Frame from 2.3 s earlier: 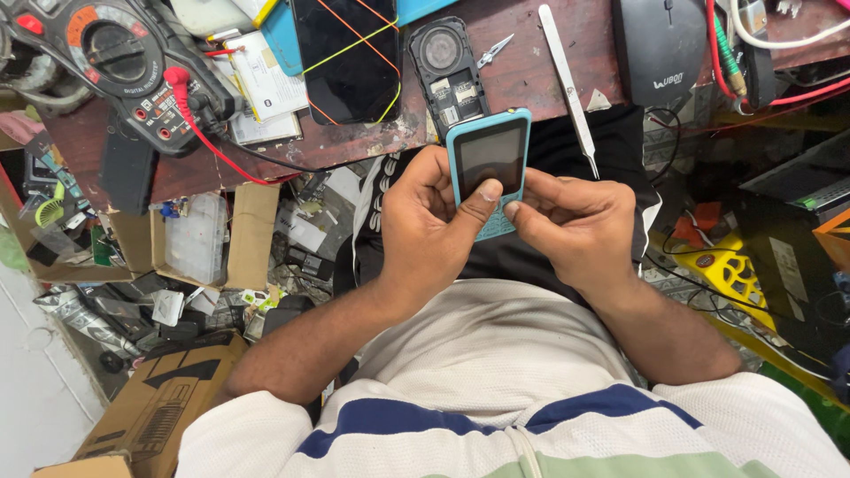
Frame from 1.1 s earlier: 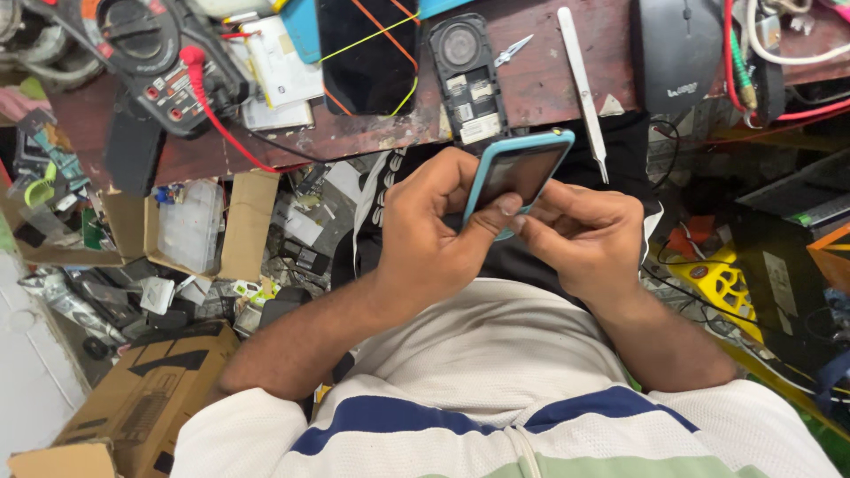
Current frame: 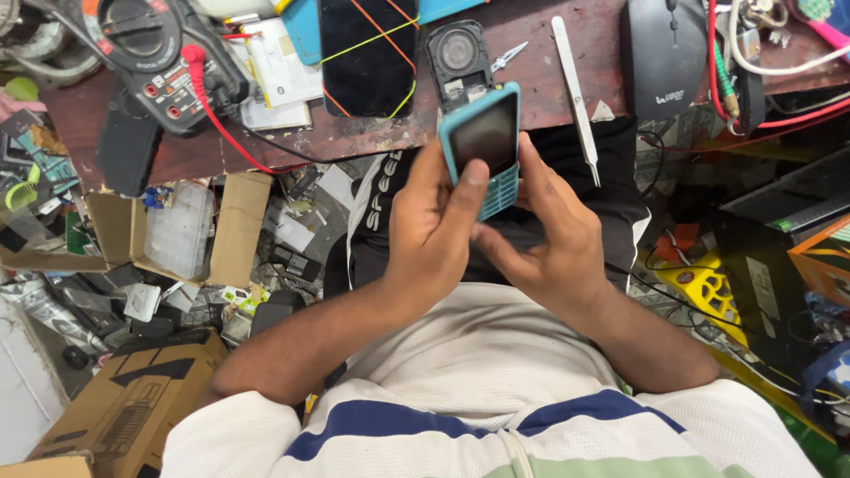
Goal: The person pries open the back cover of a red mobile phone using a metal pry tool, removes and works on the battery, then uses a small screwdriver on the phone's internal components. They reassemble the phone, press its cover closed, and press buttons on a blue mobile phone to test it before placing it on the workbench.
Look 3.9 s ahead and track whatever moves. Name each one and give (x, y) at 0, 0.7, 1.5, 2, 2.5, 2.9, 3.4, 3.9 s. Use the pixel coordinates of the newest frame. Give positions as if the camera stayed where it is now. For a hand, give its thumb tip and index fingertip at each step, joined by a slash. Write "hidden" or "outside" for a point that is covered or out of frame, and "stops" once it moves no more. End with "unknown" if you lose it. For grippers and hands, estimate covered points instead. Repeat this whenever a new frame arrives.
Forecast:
blue keypad phone with red battery: (483, 153) (494, 160) (391, 179) (430, 206) (436, 191) (438, 193) (457, 197) (493, 169)
black opened phone with round speaker: (460, 69) (460, 69) (465, 88) hidden hidden hidden hidden hidden
metal tweezers: (575, 100) (575, 100) (575, 100) (575, 100) (575, 100) (573, 91) (733, 142) (693, 270)
left hand: (482, 168)/(494, 133) (526, 242)/(474, 127) (375, 169)/(381, 146) (431, 194)/(442, 178) (423, 201)/(434, 173) (427, 199)/(432, 169) (433, 176)/(413, 126) (453, 141)/(456, 103)
right hand: (483, 230)/(529, 138) (503, 256)/(498, 161) (450, 156)/(487, 94) (630, 41)/outside unknown

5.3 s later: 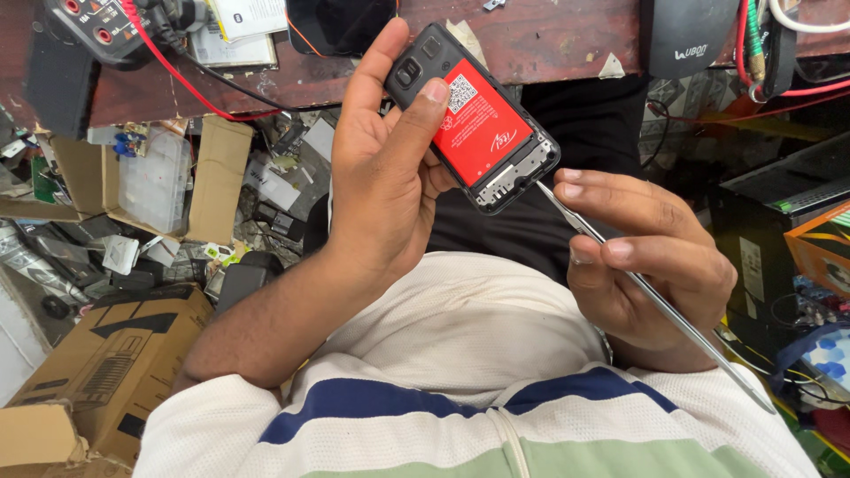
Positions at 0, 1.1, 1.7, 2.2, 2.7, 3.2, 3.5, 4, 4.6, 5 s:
blue keypad phone with red battery: (471, 118) (462, 144) (485, 188) (437, 215) (414, 209) (430, 218) (431, 215) (432, 207) (446, 208) (450, 203)
metal tweezers: (653, 295) (617, 145) (568, 201) (531, 133) (486, 50) stops
small blue screwdriver: hidden hidden hidden hidden hidden hidden (721, 38) (580, 51) (639, 155) (566, 232)
left hand: (430, 89)/(406, 25) (437, 152)/(422, 119) (493, 206)/(491, 173) (451, 186)/(448, 190) (433, 174)/(437, 166) (455, 189)/(456, 165) (456, 181)/(457, 161) (457, 182)/(456, 148) (470, 193)/(466, 140) (477, 207)/(469, 145)
right hand: (570, 235)/(629, 230) (546, 147)/(596, 144) (504, 184)/(547, 208) (488, 105)/(510, 103) outside outside (713, 84)/(737, 17) (581, 56)/(578, 47) (536, 133)/(596, 158) (484, 167)/(550, 198)

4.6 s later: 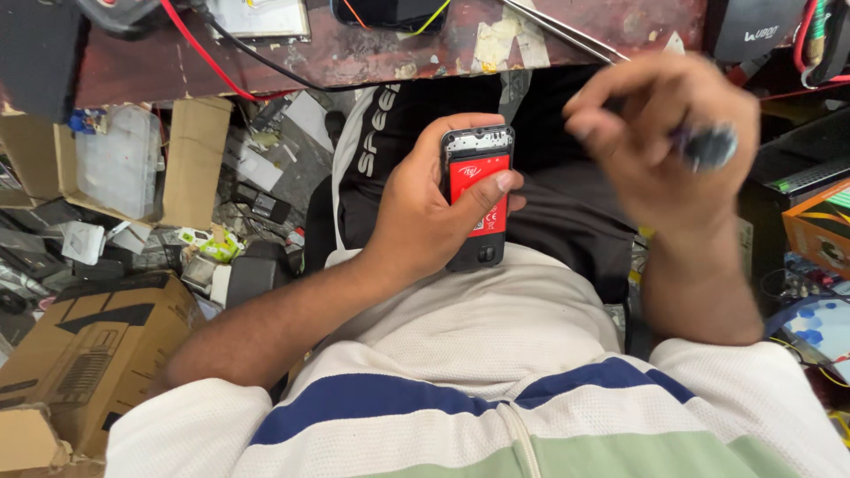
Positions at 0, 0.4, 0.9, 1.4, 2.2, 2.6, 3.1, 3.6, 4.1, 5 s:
blue keypad phone with red battery: (477, 197) (485, 192) (487, 194) (471, 198) (469, 191) (466, 186) (477, 199) (479, 196) (461, 206) (464, 212)
small blue screwdriver: (693, 143) (611, 222) (655, 125) (686, 194) (549, 268) (537, 260) (557, 266) (566, 259) (545, 232) (591, 185)
left hand: (505, 181)/(498, 124) (516, 197)/(506, 130) (515, 201)/(515, 144) (517, 184)/(499, 164) (523, 186)/(505, 165) (516, 179)/(500, 160) (526, 199)/(515, 170) (516, 198)/(514, 157) (496, 192)/(498, 157) (501, 183)/(500, 153)
right hand: (579, 118)/(646, 145) (522, 154)/(594, 187) (535, 157)/(614, 166) (629, 173)/(636, 139) (527, 272)/(563, 366) (520, 270)/(530, 371) (525, 306)/(552, 362) (518, 242)/(590, 309) (549, 270)/(528, 204) (563, 171)/(626, 134)

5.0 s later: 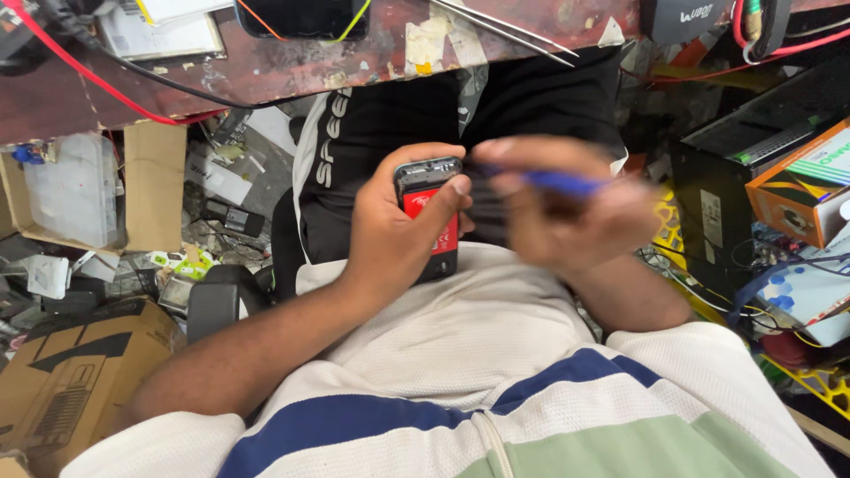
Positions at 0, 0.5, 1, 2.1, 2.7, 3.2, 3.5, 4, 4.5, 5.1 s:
blue keypad phone with red battery: (428, 216) (474, 208) (474, 206) (474, 212) (481, 213) stops
small blue screwdriver: (547, 181) hidden hidden (566, 137) (579, 137) (579, 135) (649, 203) (549, 311) (536, 298) (528, 295)
left hand: (462, 184)/(458, 153) (478, 217)/(480, 142) (480, 220)/(478, 136) (477, 227)/(477, 145) (481, 230)/(488, 155) (495, 227)/(494, 177) (495, 216)/(497, 181) (496, 223)/(497, 186) (491, 218)/(494, 177) (491, 215)/(492, 178)

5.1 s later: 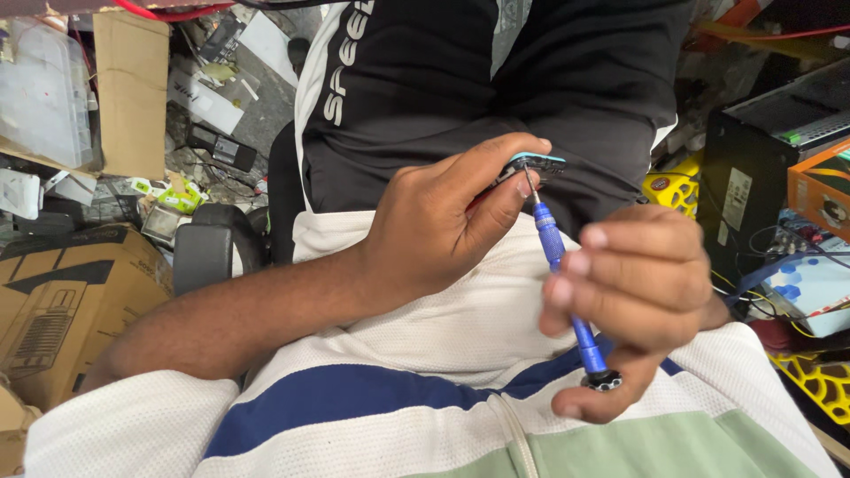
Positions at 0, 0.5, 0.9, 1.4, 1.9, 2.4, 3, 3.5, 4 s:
blue keypad phone with red battery: (518, 170) (518, 166) (519, 164) (514, 163) (480, 197) (473, 183) (475, 188) (471, 179) (518, 179)
small blue screwdriver: (564, 276) (565, 266) (559, 275) (564, 263) (534, 209) (562, 205) (541, 205) (562, 202) (640, 239)
left hand: (531, 182)/(536, 137) (527, 178)/(534, 133) (525, 181)/(531, 138) (508, 168)/(517, 132) (485, 154)/(501, 118) (494, 165)/(500, 110) (483, 165)/(495, 113) (496, 165)/(498, 115) (509, 207)/(534, 118)
right hand: (534, 345)/(553, 403) (543, 302)/(577, 400) (533, 363)/(549, 415) (538, 332)/(523, 242) (509, 264)/(482, 162) (537, 262)/(531, 152) (564, 282)/(487, 160) (505, 212)/(518, 145) (569, 216)/(699, 269)

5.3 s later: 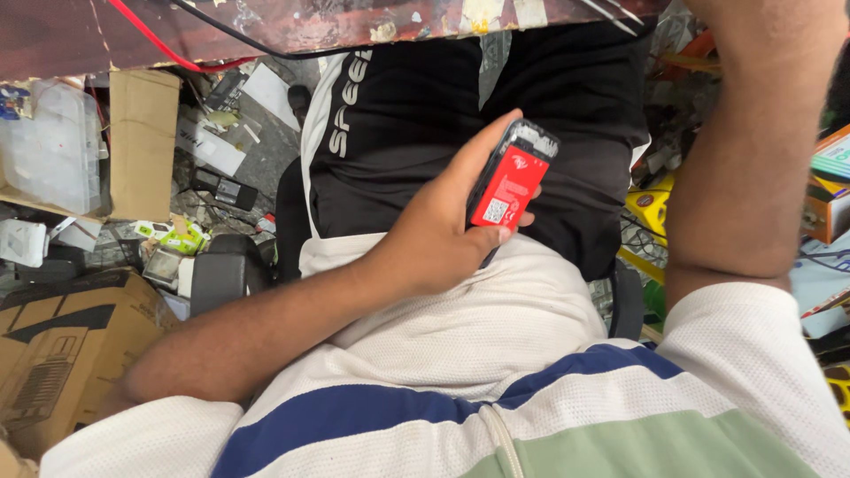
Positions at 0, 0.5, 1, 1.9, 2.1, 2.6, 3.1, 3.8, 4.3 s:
blue keypad phone with red battery: (511, 189) (504, 172) (506, 125) (465, 99) (462, 104) (456, 104) (464, 109) (471, 116) (460, 100)
small blue screwdriver: hidden hidden hidden (616, 223) (617, 219) (635, 139) (630, 144) (621, 158) (609, 164)
left hand: (505, 231)/(517, 110) (503, 167)/(505, 99) (485, 212)/(471, 46) (481, 185)/(407, 17) (473, 188)/(402, 25) (474, 181)/(398, 24) (470, 188)/(401, 30) (473, 199)/(400, 51) (493, 192)/(390, 45)

